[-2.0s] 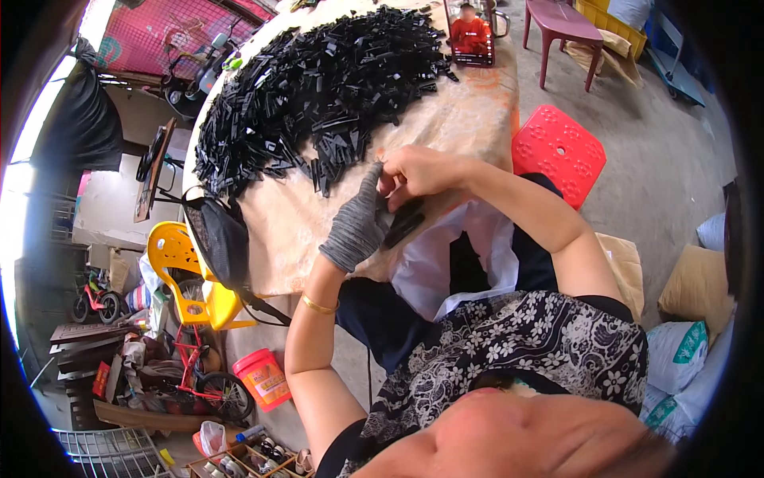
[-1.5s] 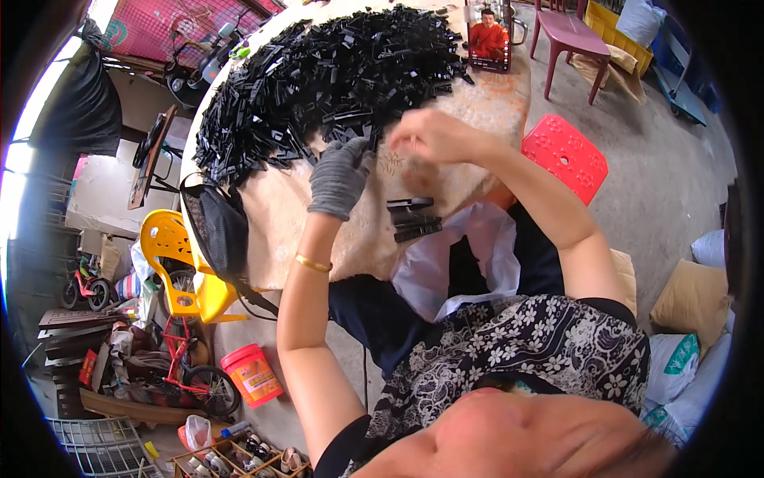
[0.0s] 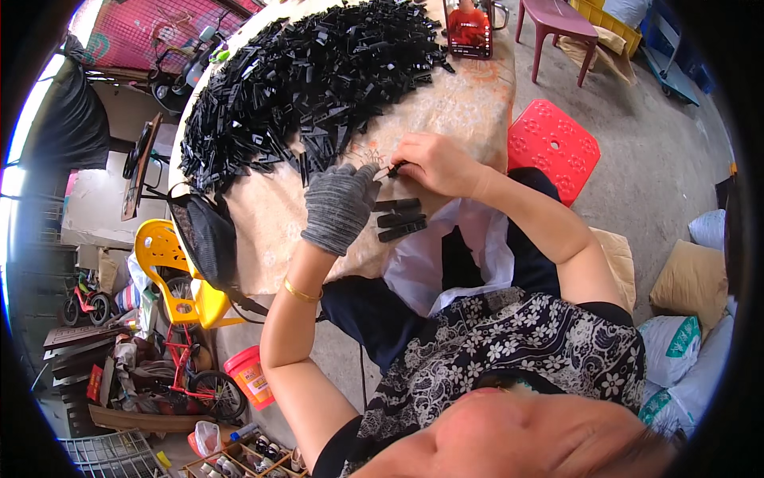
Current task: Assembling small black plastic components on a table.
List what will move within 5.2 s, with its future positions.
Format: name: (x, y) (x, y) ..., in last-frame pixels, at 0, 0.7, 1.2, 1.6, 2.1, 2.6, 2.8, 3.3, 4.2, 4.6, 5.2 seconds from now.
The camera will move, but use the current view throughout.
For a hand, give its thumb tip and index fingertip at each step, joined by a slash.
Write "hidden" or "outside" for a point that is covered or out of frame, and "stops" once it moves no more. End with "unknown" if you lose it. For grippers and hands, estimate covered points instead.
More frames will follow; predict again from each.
black plastic clip: (382, 174) (386, 177) (395, 172) (402, 168) (391, 179) (409, 200) (404, 196) stops
black plastic clip: hidden hidden hidden hidden hidden hidden (332, 187) (351, 184) (370, 182) (374, 180) (388, 173)
left hand: (369, 185)/(370, 167) (382, 180)/(372, 176) (392, 172)/(381, 170) (394, 176)/(378, 168) (381, 191)/(378, 145) (346, 181)/(331, 173) (349, 185)/(327, 192) (352, 192)/(344, 183) (365, 191)/(360, 180) (370, 188)/(362, 181) (379, 178)/(368, 168)
right hand: (404, 170)/(399, 165) (402, 176)/(399, 169) (404, 178)/(403, 166) (407, 177)/(407, 169) (397, 177)/(391, 171) (402, 188)/(399, 184) (366, 139)/(369, 128) (377, 161)/(378, 156) (392, 173)/(390, 168) (394, 174)/(390, 169) (396, 180)/(388, 168)

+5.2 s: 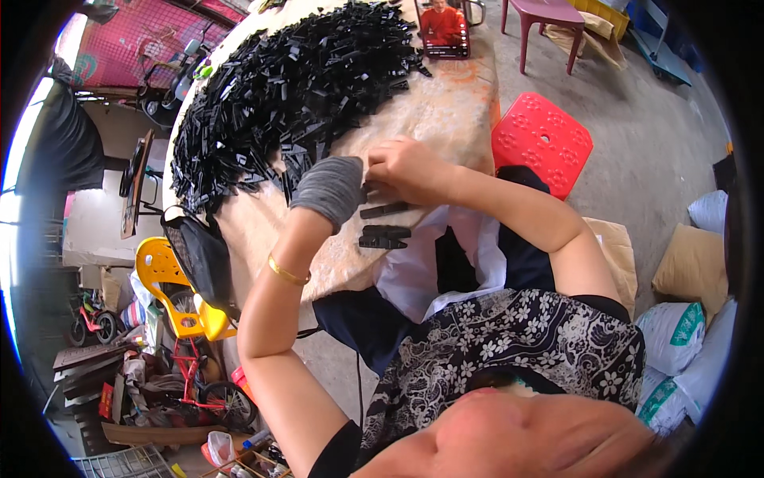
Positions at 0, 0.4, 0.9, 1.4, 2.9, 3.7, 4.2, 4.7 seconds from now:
black plastic clip: (365, 189) (362, 193) (357, 208) (386, 217) stops
black plastic clip: hidden hidden hidden hidden (365, 197) (366, 193) (372, 193) (367, 213)
left hand: (363, 190)/(351, 180) (360, 194)/(346, 180) (368, 209)/(349, 167) (308, 164)/(294, 162) (355, 210)/(352, 196) (370, 200)/(358, 189) (375, 199)/(361, 181) (365, 210)/(354, 172)
right hand: (378, 190)/(370, 180) (377, 193)/(369, 185) (383, 202)/(374, 191) (399, 87)/(396, 81) (382, 186)/(377, 185) (378, 199)/(373, 190) (379, 199)/(374, 189) (382, 208)/(379, 200)

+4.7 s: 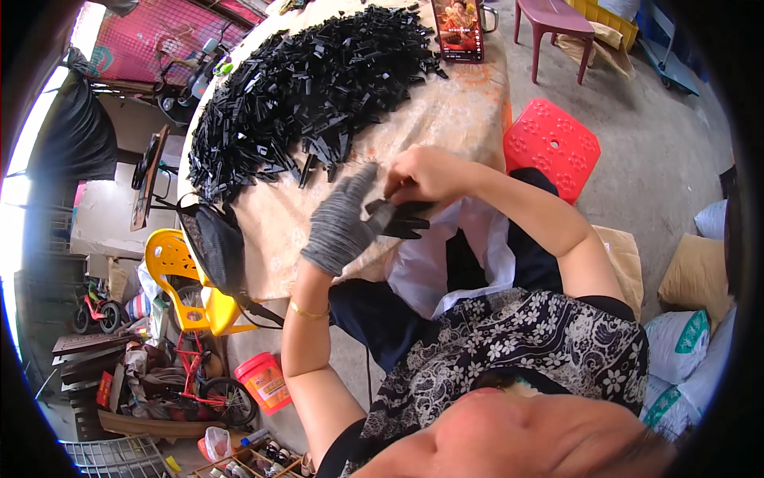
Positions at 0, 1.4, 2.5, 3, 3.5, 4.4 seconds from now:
black plastic clip: (382, 204) (400, 208) stops
black plastic clip: hidden (375, 184) (392, 176) (379, 186) (395, 204) (395, 204)
black plastic clip: hidden hidden hidden hidden (304, 165) (364, 176)
left hand: (379, 203)/(371, 166) (368, 192)/(368, 183) (390, 186)/(375, 176) (379, 200)/(372, 154) (310, 170)/(299, 163) (369, 201)/(372, 182)
right hand: (396, 202)/(393, 195) (393, 176)/(389, 171) (403, 182)/(400, 173) (388, 188)/(382, 179) (405, 107)/(401, 103) (408, 166)/(406, 153)

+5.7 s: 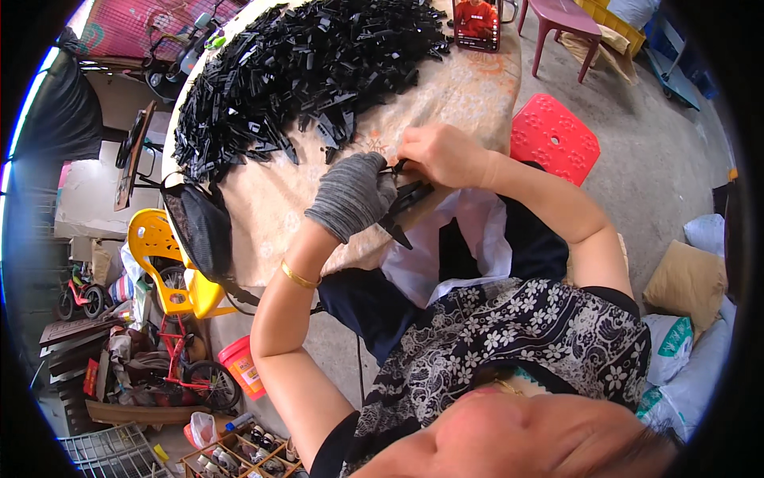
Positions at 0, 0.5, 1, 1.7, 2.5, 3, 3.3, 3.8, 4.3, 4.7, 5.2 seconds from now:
black plastic clip: (413, 198) (413, 198) (413, 198) (413, 198) (400, 228) hidden hidden hidden hidden hidden hidden
black plastic clip: (408, 190) (408, 190) (408, 190) (400, 205) (392, 221) hidden hidden hidden hidden hidden hidden
black plastic clip: (392, 170) (398, 171) (405, 173) (388, 171) (405, 208) hidden hidden hidden hidden hidden hidden
left hand: (389, 180)/(383, 171) (390, 180)/(385, 172) (396, 177)/(387, 172) (381, 177)/(384, 126) (323, 163)/(299, 139) (202, 119)/(196, 124) (212, 108)/(213, 111) (255, 102)/(249, 108) (286, 100)/(272, 106) (301, 109)/(294, 97) (382, 202)/(357, 169)
right hand: (411, 166)/(406, 161) (411, 176)/(407, 166) (410, 178)/(412, 166) (397, 182)/(387, 168) (431, 219)/(429, 204) (434, 202)/(434, 189) (432, 211)/(435, 199) (415, 145)/(409, 132) (384, 104)/(378, 84) (410, 119)/(410, 111) (426, 155)/(421, 143)

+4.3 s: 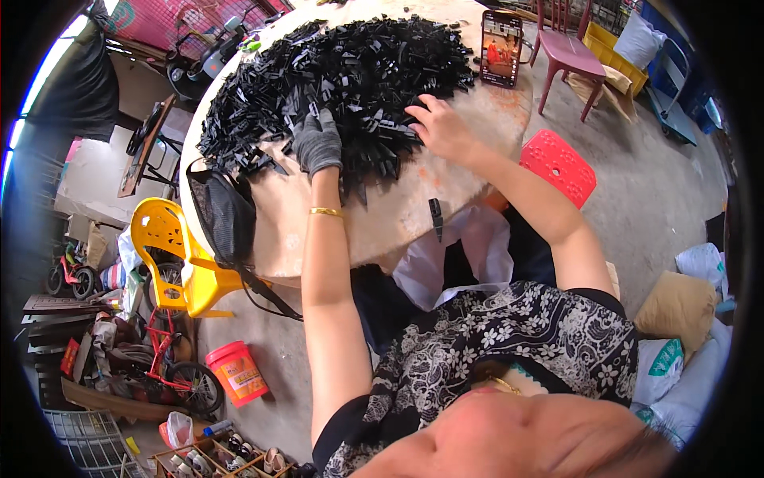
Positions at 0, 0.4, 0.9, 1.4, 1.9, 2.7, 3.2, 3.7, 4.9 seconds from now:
black plastic clip: hidden hidden (402, 196) (407, 210) (430, 195) (410, 207) (414, 210) (404, 204) (420, 215)
left hand: (323, 111)/(307, 115) (341, 120)/(336, 108) (403, 211)/(384, 180) (411, 217)/(400, 204) (420, 209)/(424, 191) (399, 222)/(398, 207) (407, 223)/(407, 209) (395, 197)/(400, 190) (416, 225)/(405, 216)
right hand: (411, 127)/(407, 109) (434, 141)/(434, 135) (445, 173)/(442, 163) (443, 205)/(435, 196) (437, 192)/(435, 185) (437, 204)/(435, 198) (437, 205)/(434, 201) (431, 218)/(428, 209) (432, 213)/(429, 207)

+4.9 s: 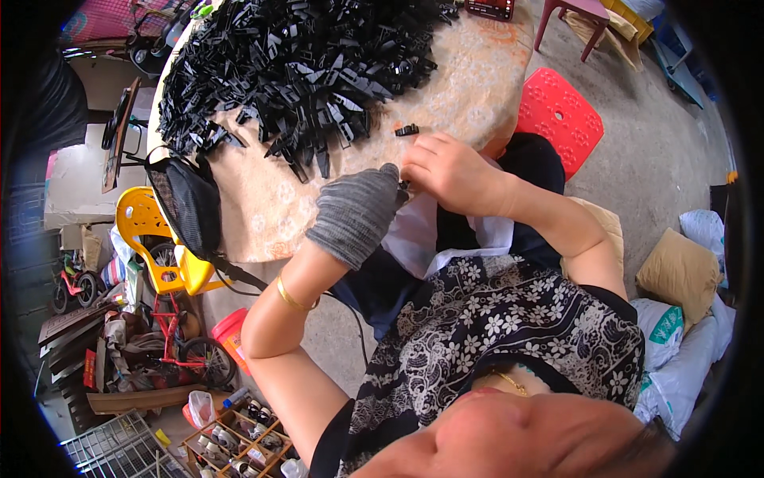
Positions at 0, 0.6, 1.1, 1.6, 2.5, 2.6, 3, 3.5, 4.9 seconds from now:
small black plastic insert: (406, 130) (406, 130) (406, 130) (406, 140) (405, 158) (403, 160) (406, 159) (411, 159) hidden
black plastic clip: hidden hidden hidden hidden (389, 166) (387, 168) (401, 168) (407, 164) (365, 145)
left hand: (399, 199)/(385, 187) (406, 190)/(387, 180) (411, 218)/(398, 161) (361, 122)/(332, 113) (383, 182)/(376, 169) (382, 183)/(375, 169) (400, 175)/(385, 164) (405, 171)/(388, 160) (346, 148)/(352, 125)
right hand: (418, 183)/(413, 176) (428, 180)/(420, 169) (413, 206)/(410, 191) (410, 135)/(403, 129) (417, 157)/(407, 149) (417, 158)/(407, 150) (414, 166)/(408, 158) (421, 164)/(420, 155) (375, 134)/(374, 123)

